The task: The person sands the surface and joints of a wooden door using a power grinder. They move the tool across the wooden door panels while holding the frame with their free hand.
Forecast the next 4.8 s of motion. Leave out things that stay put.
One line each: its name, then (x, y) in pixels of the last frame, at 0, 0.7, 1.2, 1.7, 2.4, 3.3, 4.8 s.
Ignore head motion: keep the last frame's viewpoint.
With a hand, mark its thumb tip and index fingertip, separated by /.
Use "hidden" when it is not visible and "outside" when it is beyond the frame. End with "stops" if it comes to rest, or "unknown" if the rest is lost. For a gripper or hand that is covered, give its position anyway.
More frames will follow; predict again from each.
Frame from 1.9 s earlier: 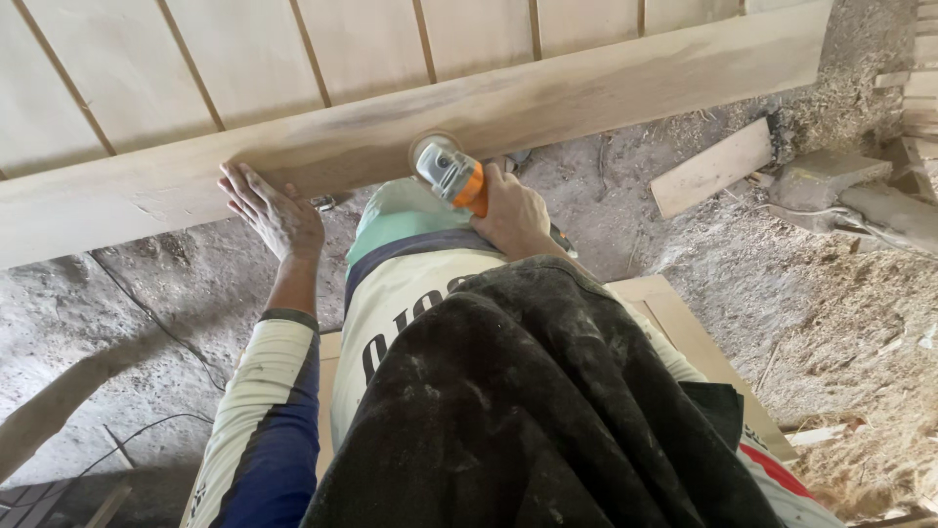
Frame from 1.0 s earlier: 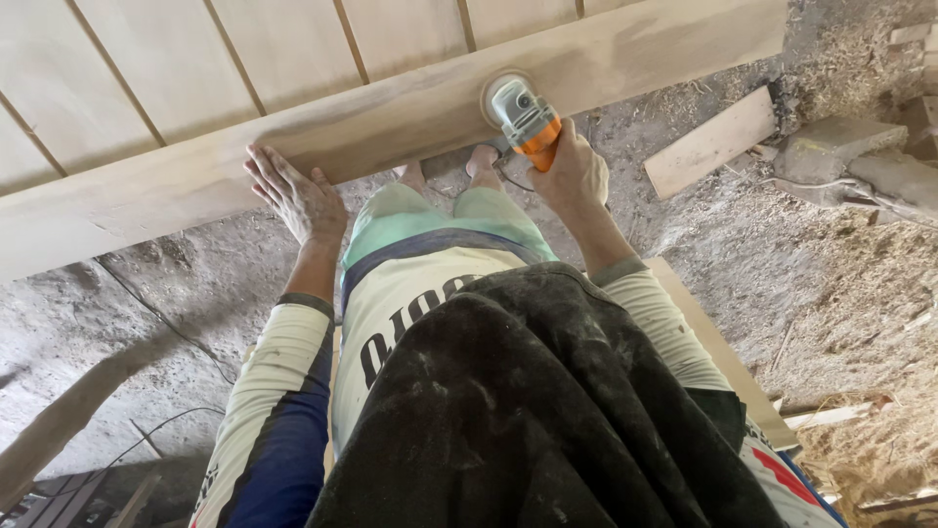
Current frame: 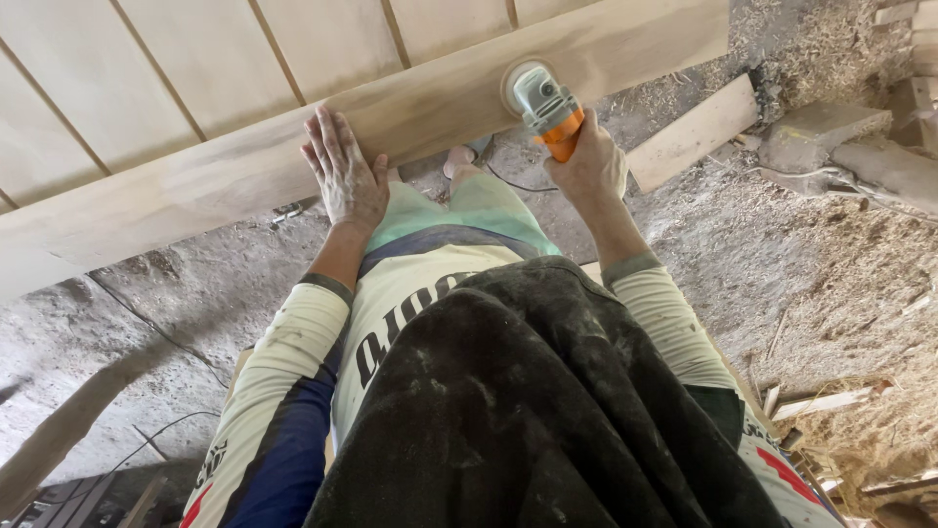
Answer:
orange and grey angle grinder: (554, 117) (696, 72) (672, 58) (577, 105) (388, 173) (619, 91) (299, 210)
left hand: (384, 158)/(333, 114) (394, 153)/(338, 109) (372, 165)/(330, 108) (325, 180)/(291, 122) (261, 195)/(204, 151) (275, 197)/(204, 159) (182, 229)/(113, 188)
right hand: (553, 162)/(577, 125) (670, 117)/(718, 74) (638, 104)/(682, 69) (552, 142)/(587, 112) (388, 218)/(412, 176) (598, 138)/(634, 104) (314, 250)/(324, 212)

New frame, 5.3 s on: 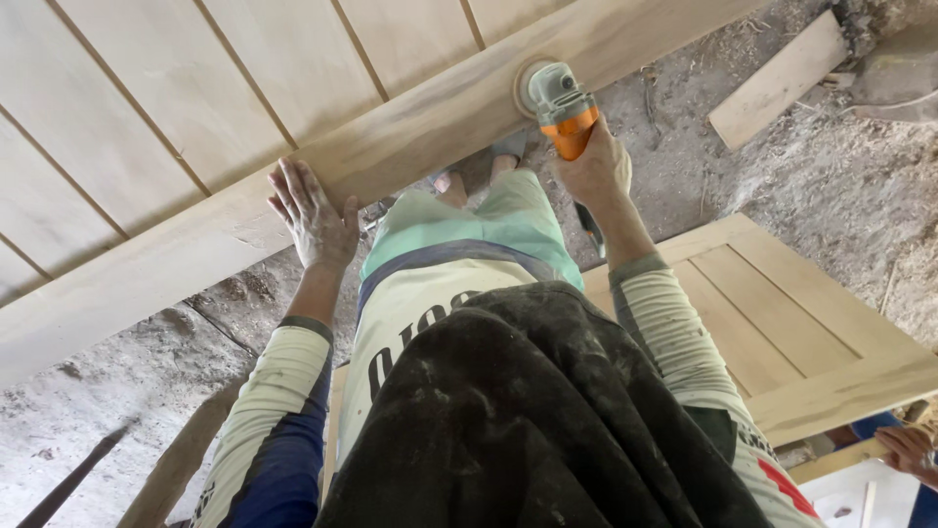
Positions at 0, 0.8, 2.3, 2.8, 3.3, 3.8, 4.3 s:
orange and grey angle grinder: (567, 116) (488, 172) (436, 145) (238, 229) (436, 146) (313, 199) (123, 292)
left hand: (355, 199)/(295, 161) (353, 189)/(294, 159) (259, 257)/(212, 225) (177, 289)/(127, 287) (178, 293)/(132, 287) (120, 324)/(70, 299) (29, 354)/outside
right hand: (555, 156)/(586, 115) (497, 209)/(515, 173) (427, 188)/(454, 148) (272, 263)/(265, 220) (431, 187)/(452, 153) (309, 243)/(332, 209) (142, 328)/(146, 291)

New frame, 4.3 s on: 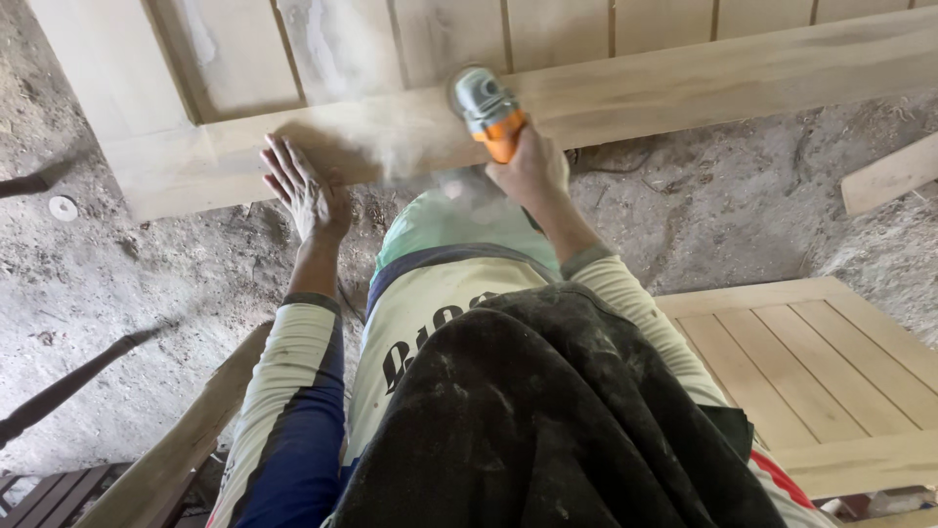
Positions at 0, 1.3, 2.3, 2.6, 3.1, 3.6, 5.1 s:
orange and grey angle grinder: (495, 122) (530, 157) (739, 147) (785, 143) (789, 104) (561, 138) (808, 117)
left hand: (328, 165)/(280, 138) (332, 166)/(281, 137) (575, 132)/(531, 66) (582, 132)/(534, 61) (522, 147)/(485, 80) (411, 157)/(373, 113) (417, 133)/(369, 104)
right hand: (491, 167)/(514, 129) (527, 201)/(557, 161) (721, 186)/(758, 158) (764, 183)/(797, 156) (752, 142)/(789, 121) (557, 186)/(585, 148) (780, 156)/(822, 129)

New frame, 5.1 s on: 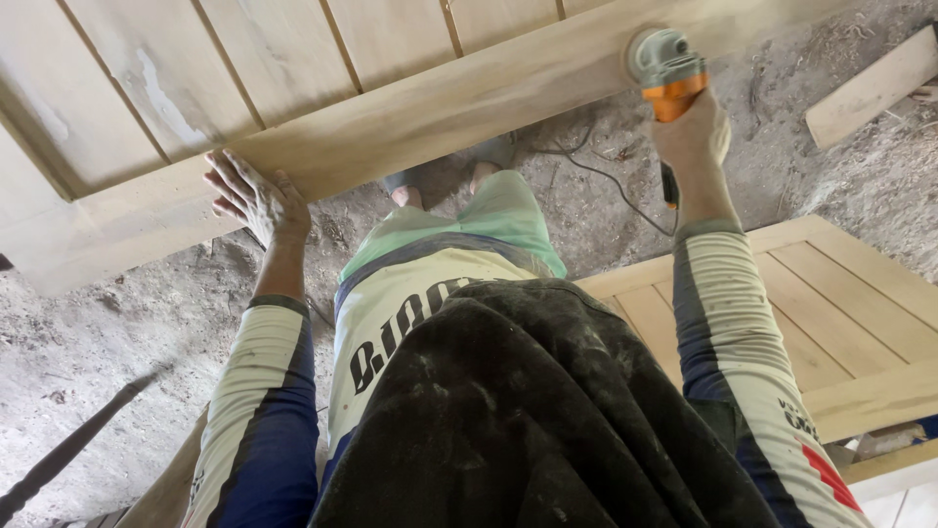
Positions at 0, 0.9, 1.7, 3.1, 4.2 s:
orange and grey angle grinder: (671, 81) (358, 164) (571, 87) (399, 123) (695, 70)
left hand: (281, 168)/(223, 150) (276, 177)/(221, 154) (278, 171)/(223, 156) (257, 181)/(226, 154) (466, 134)/(453, 77)
right hand: (652, 125)/(689, 90) (383, 199)/(387, 156) (564, 131)/(596, 88) (424, 158)/(421, 115) (666, 105)/(706, 85)

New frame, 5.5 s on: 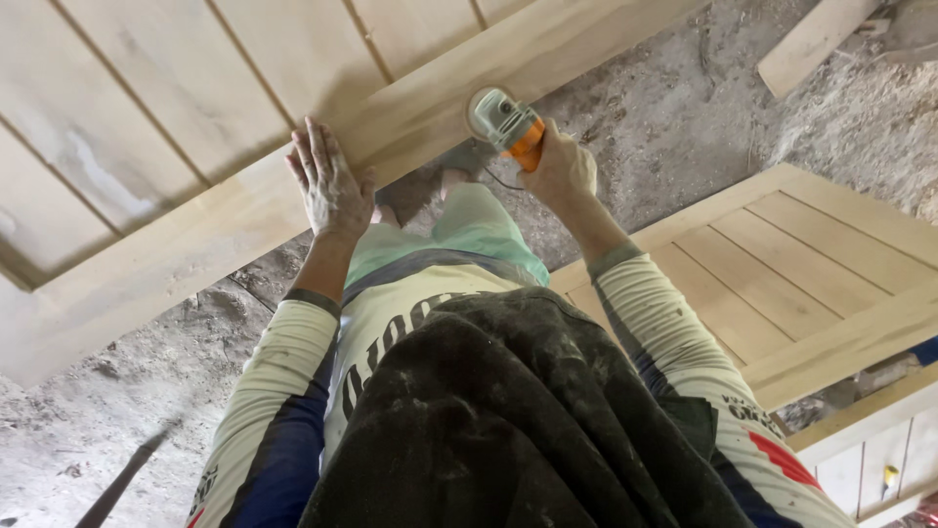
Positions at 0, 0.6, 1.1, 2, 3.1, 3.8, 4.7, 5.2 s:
orange and grey angle grinder: (517, 131) (627, 72) (667, 30) (372, 198) (639, 64) (622, 71) (456, 155) (442, 169)
left hand: (373, 171)/(318, 124) (441, 128)/(387, 78) (414, 155)/(360, 104) (237, 232)/(193, 199) (380, 191)/(354, 155) (376, 188)/(338, 141) (284, 230)/(225, 193) (273, 236)/(210, 203)
right hand: (525, 173)/(540, 131) (628, 117)/(649, 79) (642, 74)/(676, 44) (381, 233)/(391, 193) (623, 97)/(653, 69) (606, 105)/(631, 87) (451, 187)/(474, 157) (440, 199)/(461, 173)

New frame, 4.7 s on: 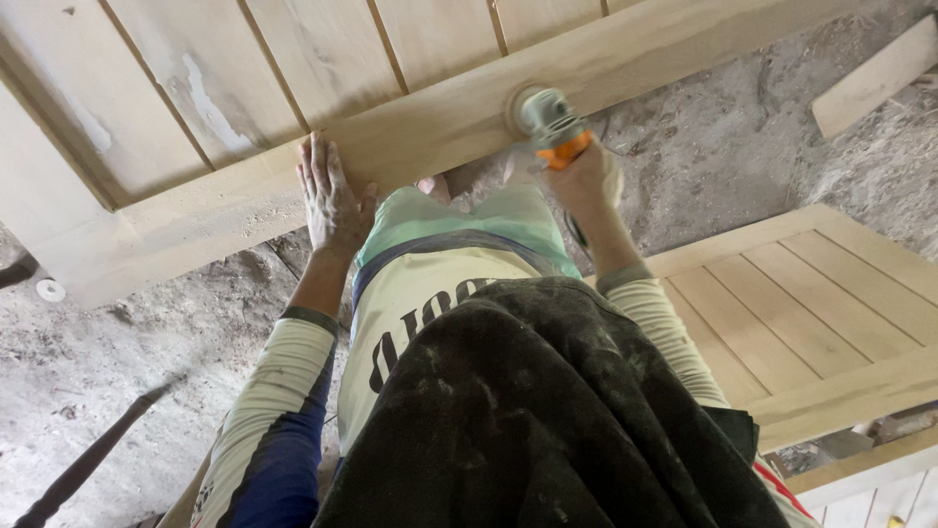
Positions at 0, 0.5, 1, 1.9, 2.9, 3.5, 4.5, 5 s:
orange and grey angle grinder: (558, 136) (542, 148) (746, 65) (614, 100) (526, 117) (721, 5) (372, 154) (540, 123)
left hand: (373, 187)/(326, 141) (360, 193)/(308, 149) (368, 180)/(304, 146) (373, 186)/(305, 149) (360, 210)/(295, 174) (368, 203)/(291, 168) (311, 214)/(268, 177) (398, 157)/(371, 106)
right hand: (547, 168)/(574, 142) (534, 179)/(560, 155) (723, 93)/(757, 79) (601, 134)/(627, 117) (530, 152)/(552, 124) (687, 46)/(718, 36) (387, 197)/(403, 153) (540, 154)/(567, 128)

